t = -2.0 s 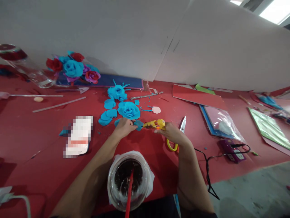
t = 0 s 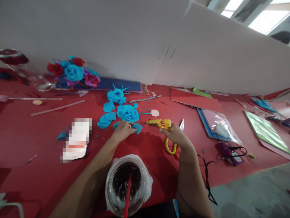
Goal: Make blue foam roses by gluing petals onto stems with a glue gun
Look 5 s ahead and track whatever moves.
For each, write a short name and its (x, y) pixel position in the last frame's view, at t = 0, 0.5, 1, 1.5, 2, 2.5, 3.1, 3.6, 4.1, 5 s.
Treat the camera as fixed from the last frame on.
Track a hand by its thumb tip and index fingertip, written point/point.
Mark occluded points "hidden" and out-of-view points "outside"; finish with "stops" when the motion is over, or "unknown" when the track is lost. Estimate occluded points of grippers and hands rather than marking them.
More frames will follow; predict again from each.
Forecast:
blue foam rose on a stem: (128, 113) (127, 113) (125, 113) (123, 106) (126, 110) (128, 113) (129, 113) (129, 113) (124, 111) (132, 112)
blue foam petal: (137, 128) (137, 123) (137, 119) (145, 112) (145, 111) (143, 111) stops
right hand: (159, 127)/(160, 130) (158, 123)/(156, 114) (142, 116)/(140, 118) (149, 114)/(148, 114) (149, 114)/(149, 113) (146, 114)/(146, 114) (142, 115)/(142, 114) (142, 115)/(141, 116) (144, 115)/(143, 114) (142, 117)/(140, 113)

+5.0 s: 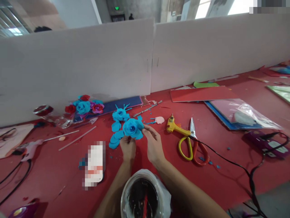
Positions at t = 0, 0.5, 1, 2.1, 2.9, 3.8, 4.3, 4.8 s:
blue foam rose on a stem: (132, 128) (133, 128) (135, 127) (133, 125) (133, 130) (142, 133) (139, 132) (131, 125)
right hand: (143, 129)/(140, 126) (147, 127)/(140, 124) (140, 131)/(138, 131) (142, 131)/(140, 130) (149, 124)/(146, 126) (146, 126)/(145, 132) (146, 125)/(144, 129) (146, 128)/(149, 123)

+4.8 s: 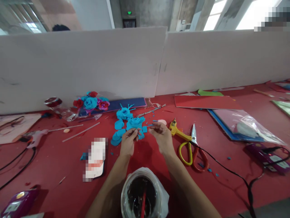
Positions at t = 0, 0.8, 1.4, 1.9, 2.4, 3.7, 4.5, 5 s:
blue foam rose on a stem: (135, 125) (142, 126) (140, 128) (138, 129) (137, 129) (140, 125) (134, 123) (135, 125)
left hand: (139, 130)/(140, 130) (142, 135)/(143, 138) (137, 132)/(138, 131) (137, 135)/(136, 133) unknown
right hand: (150, 129)/(152, 124) (142, 132)/(143, 132) (141, 134)/(141, 135) (143, 133)/(141, 137) (142, 134)/(140, 138) (143, 131)/(141, 130) stops

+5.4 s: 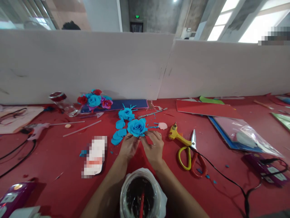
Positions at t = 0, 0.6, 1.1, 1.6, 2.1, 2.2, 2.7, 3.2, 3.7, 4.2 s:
yellow glue gun: (175, 134) (175, 134) (175, 134) (175, 134) (175, 134) (175, 134) (175, 134) (175, 134) (175, 134) (161, 133)
left hand: (140, 133)/(137, 131) (140, 133)/(136, 133) (141, 133)/(136, 133) (141, 134)/(137, 133) (141, 133)/(137, 133) (140, 132)/(136, 132) (137, 132)/(135, 129) (135, 130)/(134, 127) (137, 130)/(136, 128) (137, 129)/(136, 128)
right hand: (144, 136)/(141, 135) (144, 138)/(143, 138) (144, 137)/(142, 139) (143, 136)/(141, 137) (142, 137)/(140, 137) (142, 136)/(140, 134) (145, 133)/(143, 132) (179, 139)/(179, 134) (181, 139)/(181, 132) (158, 138)/(157, 135)

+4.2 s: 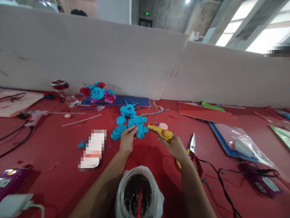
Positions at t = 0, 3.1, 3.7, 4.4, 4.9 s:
yellow glue gun: (163, 133) (175, 131) (170, 134) stops
blue foam rose on a stem: (136, 123) (136, 123) (136, 122) (136, 121) (144, 120)
right hand: (159, 137)/(157, 135) (167, 132)/(167, 130) (180, 132)/(177, 128) (140, 132)/(139, 129) (141, 130)/(140, 130)

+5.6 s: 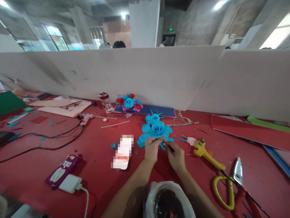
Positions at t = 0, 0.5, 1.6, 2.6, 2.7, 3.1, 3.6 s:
blue foam rose on a stem: (158, 129) (163, 132) (151, 128) (163, 139) (161, 138) (161, 136) (167, 134)
left hand: (163, 136)/(163, 140) (162, 137)/(162, 140) (154, 134)/(153, 134) (162, 143)/(161, 144) (163, 143)/(161, 143) (162, 142)/(161, 144) (157, 138)/(159, 141)
right hand: (164, 144)/(162, 145) (169, 142)/(168, 145) (172, 141)/(168, 144) (169, 145)/(166, 142) (167, 146)/(164, 142) (164, 148)/(160, 149) (166, 143)/(163, 145)

